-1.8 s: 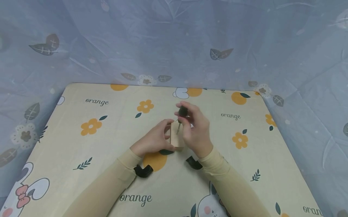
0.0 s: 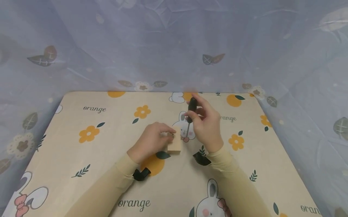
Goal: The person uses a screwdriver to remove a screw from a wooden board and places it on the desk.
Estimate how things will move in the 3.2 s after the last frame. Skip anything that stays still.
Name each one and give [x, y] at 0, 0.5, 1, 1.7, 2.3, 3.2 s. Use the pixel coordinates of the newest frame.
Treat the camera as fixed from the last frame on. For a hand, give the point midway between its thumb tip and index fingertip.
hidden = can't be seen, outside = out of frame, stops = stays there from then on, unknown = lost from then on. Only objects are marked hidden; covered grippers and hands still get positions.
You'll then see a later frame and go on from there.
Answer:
black-handled screwdriver: [191, 115] [197, 121] [199, 126] [202, 130] [202, 139] [201, 140]
small metal screw: [173, 135] [173, 136] hidden hidden [149, 141] [150, 142]
left hand: [174, 135] [175, 137] [175, 135] [157, 129] [150, 136] [151, 138]
right hand: [189, 103] [195, 108] [196, 114] [200, 119] [199, 127] [197, 129]

